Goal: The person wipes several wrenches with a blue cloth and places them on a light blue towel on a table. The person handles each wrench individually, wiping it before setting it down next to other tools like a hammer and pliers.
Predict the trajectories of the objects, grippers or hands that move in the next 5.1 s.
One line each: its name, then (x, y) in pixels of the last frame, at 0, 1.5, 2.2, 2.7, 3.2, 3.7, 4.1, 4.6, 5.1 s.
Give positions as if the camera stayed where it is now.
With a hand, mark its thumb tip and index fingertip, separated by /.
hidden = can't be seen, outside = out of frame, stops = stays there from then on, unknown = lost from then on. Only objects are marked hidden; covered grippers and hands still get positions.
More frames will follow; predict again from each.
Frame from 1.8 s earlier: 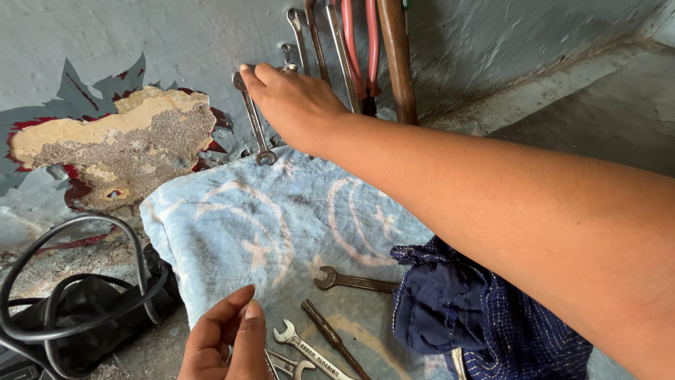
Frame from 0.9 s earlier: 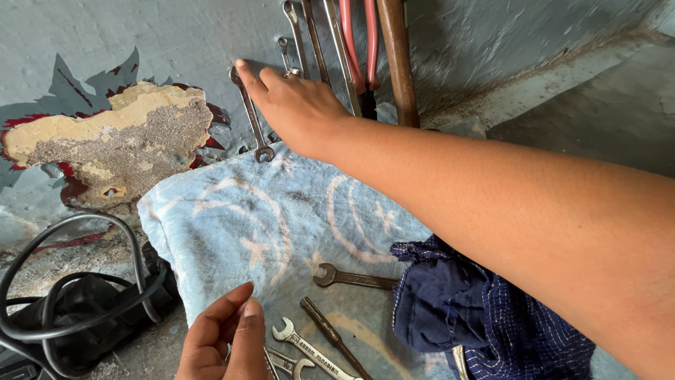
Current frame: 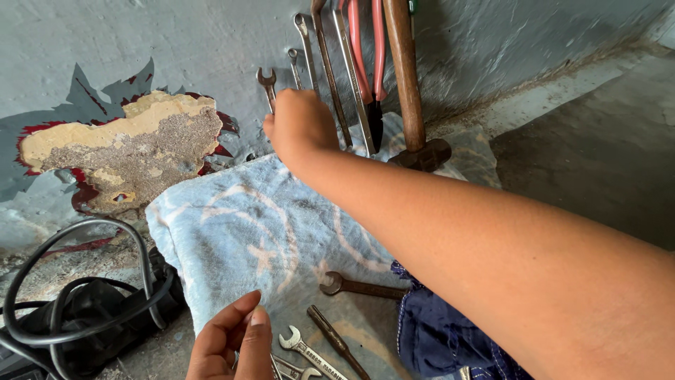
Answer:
steel open-end wrench: (274, 111) (269, 124) stops
small shiny open-end wrench: hidden hidden (257, 354) (242, 353) (238, 364) (235, 375) (244, 374) (289, 319) (288, 224)
dark blue striped cloth: (451, 338) (451, 338) (451, 338) (383, 288) outside outside (448, 366) (415, 363) (414, 326)
left hand: (259, 314)/(249, 303) (288, 315)/(271, 293) (269, 357)/(228, 318) (262, 362)/(208, 319) (239, 322)/(252, 299) (159, 361)/(179, 310) (168, 357)/(183, 316) (217, 318)/(234, 309) (279, 304)/(260, 297)
right hand: (271, 119)/(281, 124) (282, 190)/(300, 169) (405, 242)/(452, 265) (329, 313)/(334, 243) (267, 379)/(255, 280) outside/(325, 354) outside/(286, 350) (306, 334)/(318, 341) (299, 199)/(300, 199)

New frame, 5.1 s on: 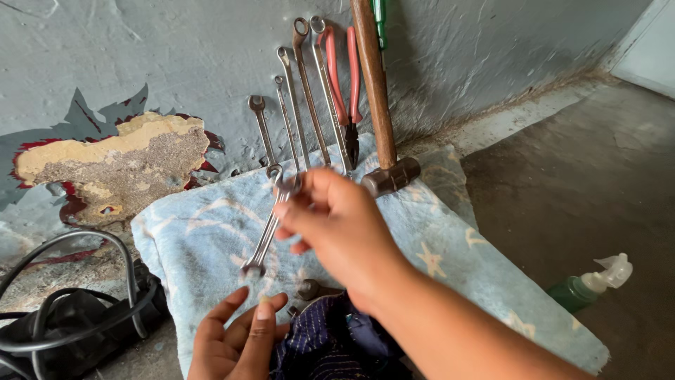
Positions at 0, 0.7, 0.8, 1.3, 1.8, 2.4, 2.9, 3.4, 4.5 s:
small shiny open-end wrench: (269, 229) (267, 190) (259, 180) (227, 153) (240, 148) (238, 146) (237, 147) (245, 141) (245, 141)
left hand: (263, 304)/(245, 300) (266, 300)/(262, 302) (266, 301)/(262, 304) (266, 307)/(260, 312) (265, 308)/(258, 314) (265, 308)/(260, 313) (265, 308)/(260, 315) (258, 308)/(253, 313) unknown
right hand: (279, 208)/(280, 208) (270, 162)/(269, 152) (262, 150)/(260, 141) (233, 117)/(231, 115) (242, 111)/(239, 111) (250, 128)/(234, 107) (249, 144)/(229, 102) (246, 199)/(240, 175) (281, 248)/(284, 241)

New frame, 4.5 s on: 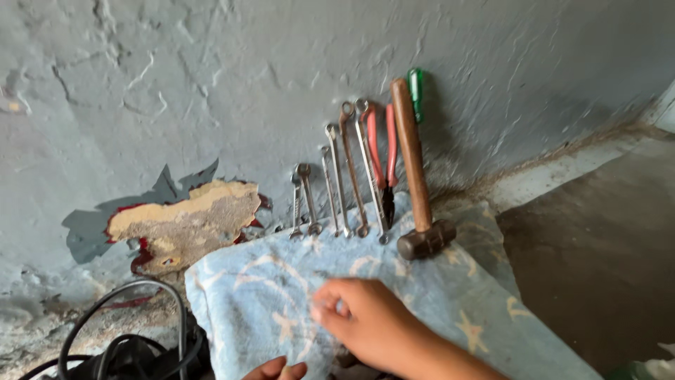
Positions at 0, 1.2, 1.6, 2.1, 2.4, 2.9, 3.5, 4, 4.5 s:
steel open-end wrench: (309, 199) (309, 199) (291, 203) (288, 205) (304, 199) (343, 192) (375, 192) (370, 191) (361, 193)
small shiny open-end wrench: (296, 206) (294, 199) (297, 192) (300, 193) (308, 184) (303, 185) (305, 190) stops
right hand: (318, 302)/(321, 293) (336, 216)/(327, 219) (335, 217)/(327, 220) (326, 225)/(323, 223) (325, 229)/(327, 202) (319, 234)/(320, 229) (339, 214)/(339, 211) (336, 217)/(336, 214) (332, 216)/(330, 217)

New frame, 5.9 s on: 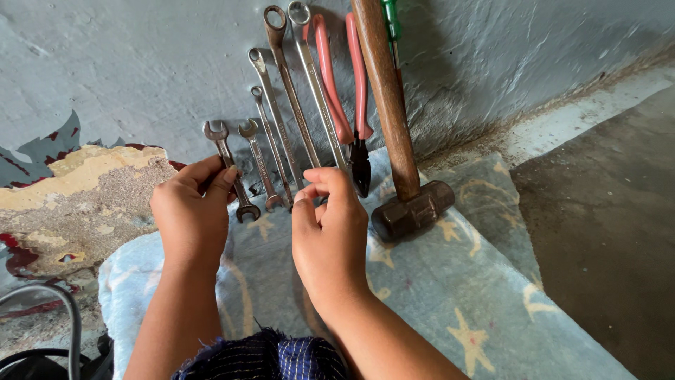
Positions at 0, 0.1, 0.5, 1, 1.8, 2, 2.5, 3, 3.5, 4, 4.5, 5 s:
small thin silver wrench: hidden hidden hidden hidden hidden outside outside outside outside outside (338, 321) outside
dark blue striped cloth: (264, 359) (264, 359) (264, 359) (264, 359) outside outside outside (478, 349) stops
left hand: (232, 168)/(227, 160) (232, 167)/(228, 158) (237, 170)/(230, 159) (190, 147)/(198, 172) outside outside outside outside outside outside outside outside
right hand: (300, 194)/(307, 176) (300, 195)/(306, 176) (297, 199)/(302, 181) (294, 200)/(298, 183) outside outside outside/(419, 315) outside outside outside (351, 359)/(342, 354) outside/(367, 341)

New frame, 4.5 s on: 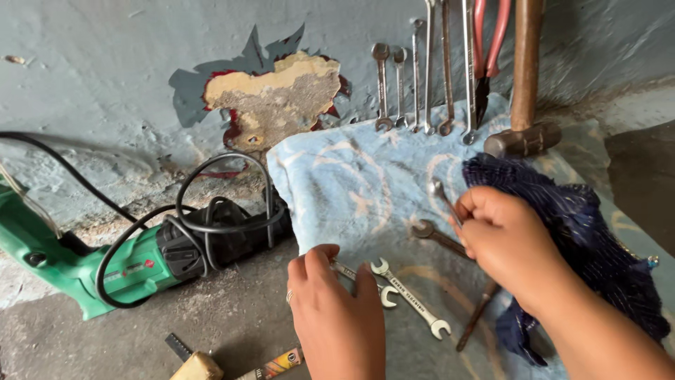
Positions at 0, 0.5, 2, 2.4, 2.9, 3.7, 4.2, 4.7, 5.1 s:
dark rusty open-end wrench: (450, 244) (450, 244) (406, 162) (399, 158) (376, 122) (355, 103) stops
small thin silver wrench: (451, 209) (445, 255) (410, 178) (410, 159) (422, 146) (419, 146) (416, 149) (415, 148) (405, 158)
left hand: (362, 269)/(330, 249) (386, 288)/(349, 247) (370, 250)/(349, 237) (375, 175)/(360, 178) (374, 113)/(368, 120) (352, 98)/(349, 92) (351, 99)/(350, 93) (353, 99)/(350, 95) (328, 79)/(333, 108)
right hand: (463, 229)/(456, 226) (459, 250)/(473, 225) (403, 156)/(397, 171) (405, 151)/(397, 165) (415, 141)/(405, 156) (412, 140)/(402, 152) (408, 142)/(398, 153) (407, 142)/(397, 155) (405, 152)/(387, 153)

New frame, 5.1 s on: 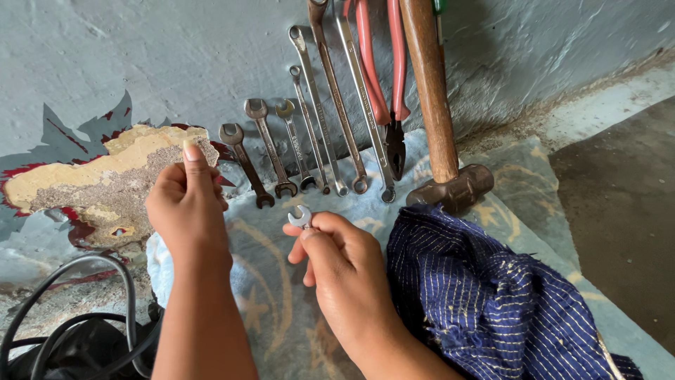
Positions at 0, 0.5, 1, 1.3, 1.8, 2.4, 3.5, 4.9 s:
small thin silver wrench: (311, 236) (301, 232) (296, 236) (297, 236) (296, 239) (266, 283) (267, 273) (267, 272)
silver open-end wrench: hidden hidden hidden hidden hidden outside (198, 199) (219, 175)
left hand: (195, 145)/(217, 177) (250, 164)/(240, 171) (255, 169)/(248, 167) (254, 169)/(247, 167) (198, 150)/(190, 163) (222, 256)/(220, 263) (189, 187)/(177, 181) (230, 188)/(221, 178)
right hand: (305, 233)/(285, 235) (286, 229)/(275, 225) (281, 234)/(271, 233) (282, 236)/(273, 239) (287, 244)/(274, 236) (258, 279)/(257, 264) (258, 275)/(258, 261) (260, 273)/(259, 260)

